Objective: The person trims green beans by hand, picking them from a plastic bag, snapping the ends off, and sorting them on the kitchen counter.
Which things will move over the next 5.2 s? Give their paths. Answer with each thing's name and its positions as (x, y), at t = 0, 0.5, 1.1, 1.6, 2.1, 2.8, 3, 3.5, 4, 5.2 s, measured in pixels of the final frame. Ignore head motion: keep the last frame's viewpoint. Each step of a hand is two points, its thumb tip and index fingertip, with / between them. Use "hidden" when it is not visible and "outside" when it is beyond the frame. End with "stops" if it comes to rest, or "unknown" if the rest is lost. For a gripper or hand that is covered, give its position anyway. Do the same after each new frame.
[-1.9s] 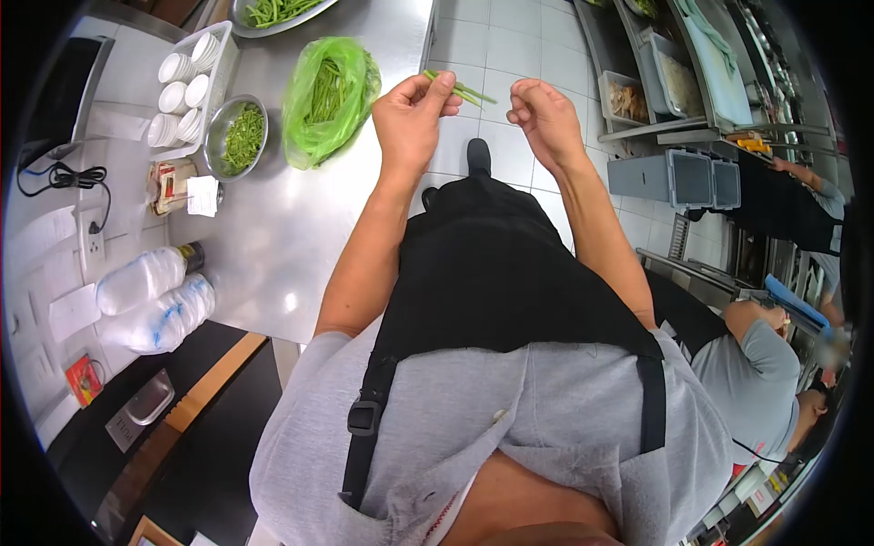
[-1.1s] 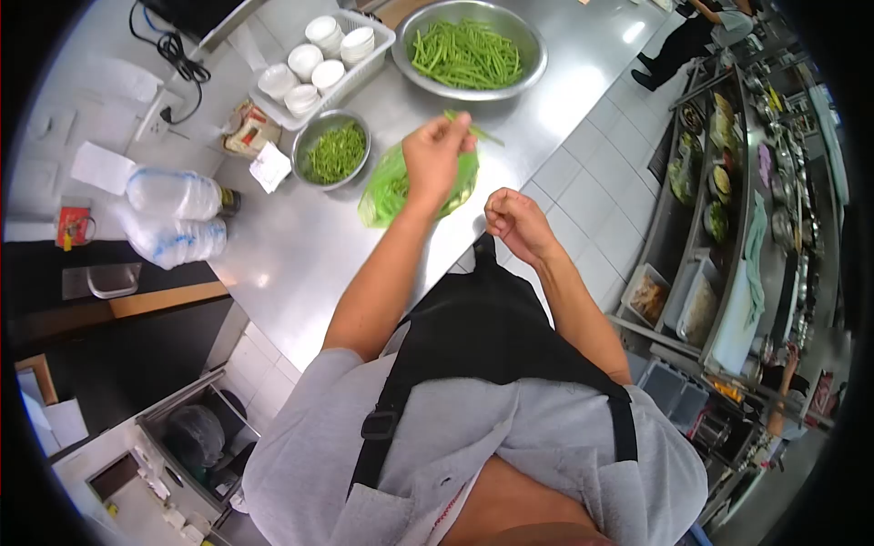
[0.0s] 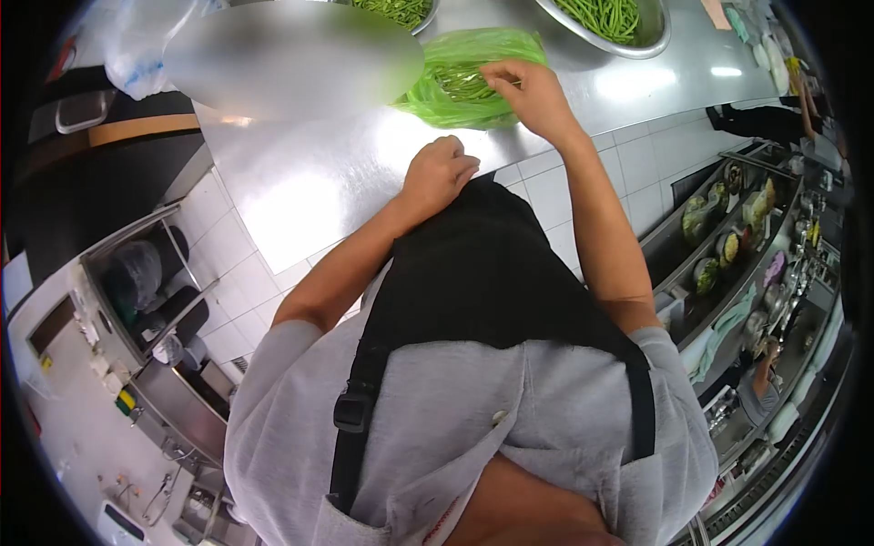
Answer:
small bunch of green beans: hidden hidden hidden (501, 65) (496, 71) (491, 66) (489, 65) (439, 59) (450, 65) (318, 71)
left hand: (473, 173)/(475, 158) (388, 23)/(387, 30) (461, 85)/(461, 77) (500, 70)/(506, 56) (498, 83)/(491, 75) (478, 85)/(475, 78) (479, 72)/(472, 71) (436, 33)/(440, 29) (450, 41)/(453, 39) (315, 57)/(322, 56)
right hand: (491, 77)/(486, 74) (492, 86)/(498, 81) (507, 73)/(506, 70) (525, 58)/(518, 47) (514, 69)/(508, 62) (498, 79)/(500, 77) (505, 57)/(510, 58) (466, 88)/(457, 90) (475, 74)/(468, 78) (382, 9)/(383, 12)

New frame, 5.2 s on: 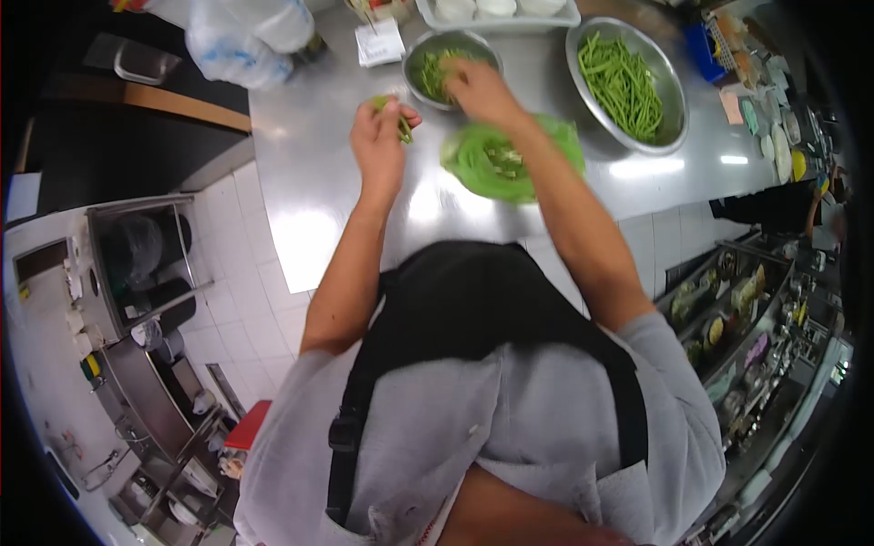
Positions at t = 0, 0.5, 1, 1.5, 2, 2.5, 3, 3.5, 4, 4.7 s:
small bunch of green beans: (397, 120) (463, 131) (526, 147) (553, 261) (536, 300) (533, 321) (532, 358) (506, 322) (498, 321) hidden
left hand: (399, 107)/(404, 107) (487, 161)/(479, 162) (542, 158)/(541, 147) (555, 273)/(556, 266) (552, 303)/(547, 309) (550, 322)/(548, 327) (546, 349)/(541, 355) (525, 320)/(525, 323) (515, 314)/(515, 321) (616, 105)/(616, 107)
right hand: (460, 78)/(458, 81) (532, 152)/(530, 147) (554, 143)/(549, 127) (564, 272)/(564, 269) (531, 317)/(525, 305) (522, 338)/(515, 332) (528, 377)/(524, 374) (458, 380)/(462, 380) (514, 392)/(515, 386) (474, 368)/(471, 365)

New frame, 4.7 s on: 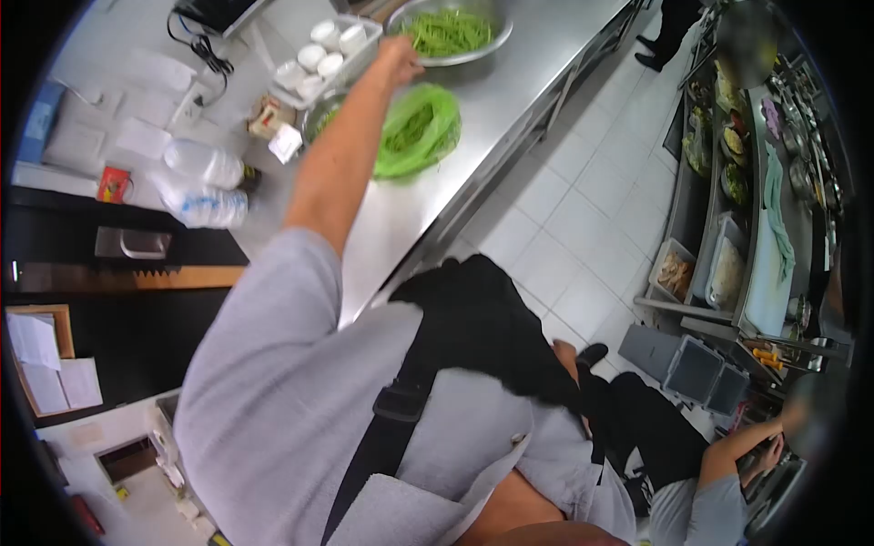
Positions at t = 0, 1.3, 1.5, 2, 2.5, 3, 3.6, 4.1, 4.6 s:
left hand: (413, 44)/(421, 45) (405, 142)/(402, 119) (409, 147)/(405, 129) (400, 123)/(395, 121) (398, 128)/(396, 125) (402, 133)/(402, 138) (392, 118)/(384, 126) (366, 147)/(367, 159) (394, 201)/(393, 215)
right hand: (556, 345)/(553, 345) (532, 332)/(534, 329) (528, 334)/(531, 332) (534, 284)/(533, 294) (535, 307)/(535, 315) (537, 314)/(537, 322) (536, 298)/(532, 306) (414, 178)/(414, 170) (403, 195)/(404, 197)

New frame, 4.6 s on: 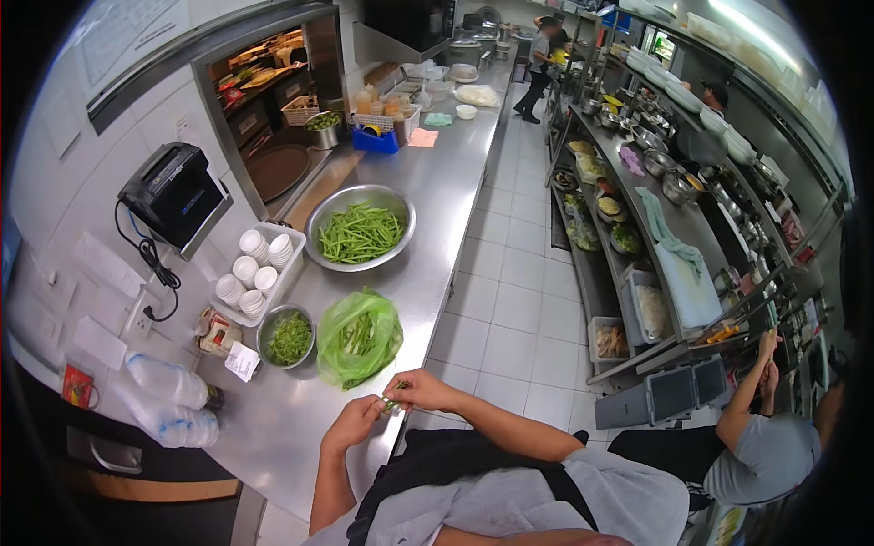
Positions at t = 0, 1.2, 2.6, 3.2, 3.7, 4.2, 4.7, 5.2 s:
small bunch of green beans: (389, 403) (430, 408) (446, 417) (438, 368) (476, 355) (496, 340) (495, 329) (496, 300)
left hand: (383, 403)/(384, 414) (420, 406)/(416, 409) (439, 420)/(432, 425) (433, 372)/(424, 375) (475, 354)/(464, 357) (496, 340)/(484, 341) (498, 335)/(494, 345) (499, 295)/(502, 290)
right hand: (388, 396)/(388, 397) (444, 406)/(442, 411) (450, 414)/(451, 416) (452, 367)/(446, 369) (485, 356)/(480, 356) (504, 341)/(498, 346) (498, 335)/(494, 338) (508, 331)/(501, 328)

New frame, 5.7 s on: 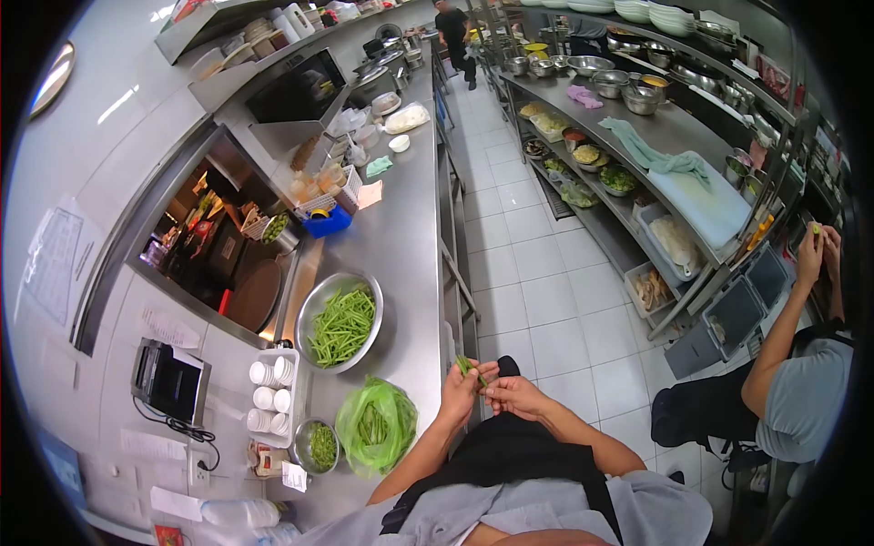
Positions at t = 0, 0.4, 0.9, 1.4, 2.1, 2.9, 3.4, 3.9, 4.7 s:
small bunch of green beans: (472, 371) (470, 370) (470, 323) (483, 324) (490, 324) (457, 353) hidden hidden hidden
left hand: (476, 368)/(478, 362) (470, 365)/(472, 360) (463, 311)/(473, 308) (477, 312)/(489, 311) (480, 311)/(491, 310) (454, 339)/(460, 338) (341, 342)/(340, 345) (388, 433)/(379, 429) (361, 423)/(365, 423)
right hand: (490, 388)/(486, 394) (493, 376)/(490, 383) (495, 349)/(488, 347) (499, 336)/(496, 338) (498, 338)/(498, 333) (524, 386)/(522, 393) (557, 387)/(554, 390) (530, 379)/(527, 382) (529, 398)/(526, 400)

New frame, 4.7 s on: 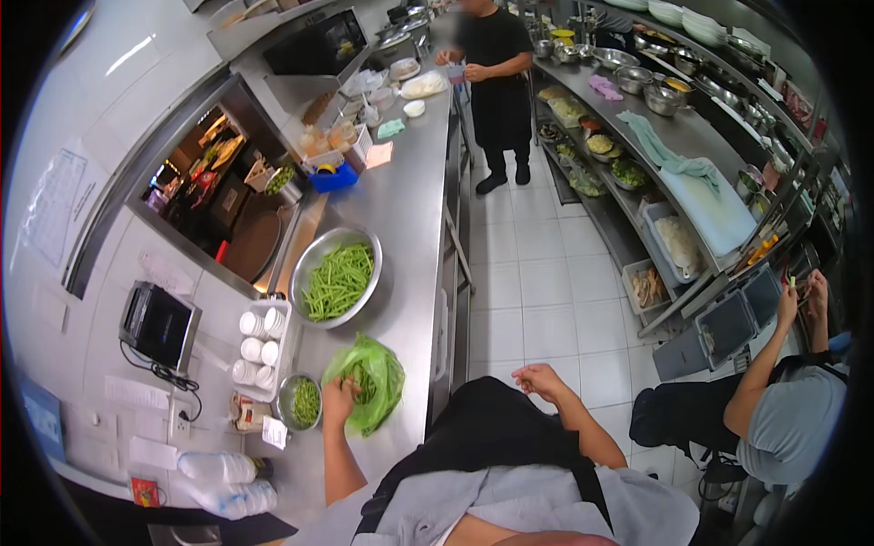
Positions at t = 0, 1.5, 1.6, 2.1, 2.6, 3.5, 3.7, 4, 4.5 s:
small bunch of green beans: hidden hidden hidden (430, 221) (419, 190) (422, 180) (433, 198) (477, 280) (487, 353)
left hand: (348, 381)/(351, 381) (440, 295)/(443, 312) (439, 279)/(443, 295) (424, 211)/(433, 221) (423, 182)/(423, 192) (426, 176)/(423, 181) (435, 199)/(436, 204) (476, 282)/(480, 289) (485, 353)/(477, 357)
right hand: (518, 374)/(514, 376) (495, 303)/(490, 308) (539, 302)/(535, 306) (633, 310)/(635, 319) (451, 110)/(449, 101) (448, 145)/(448, 145) (489, 221)/(484, 225) (472, 268)/(470, 272) (490, 347)/(488, 353)

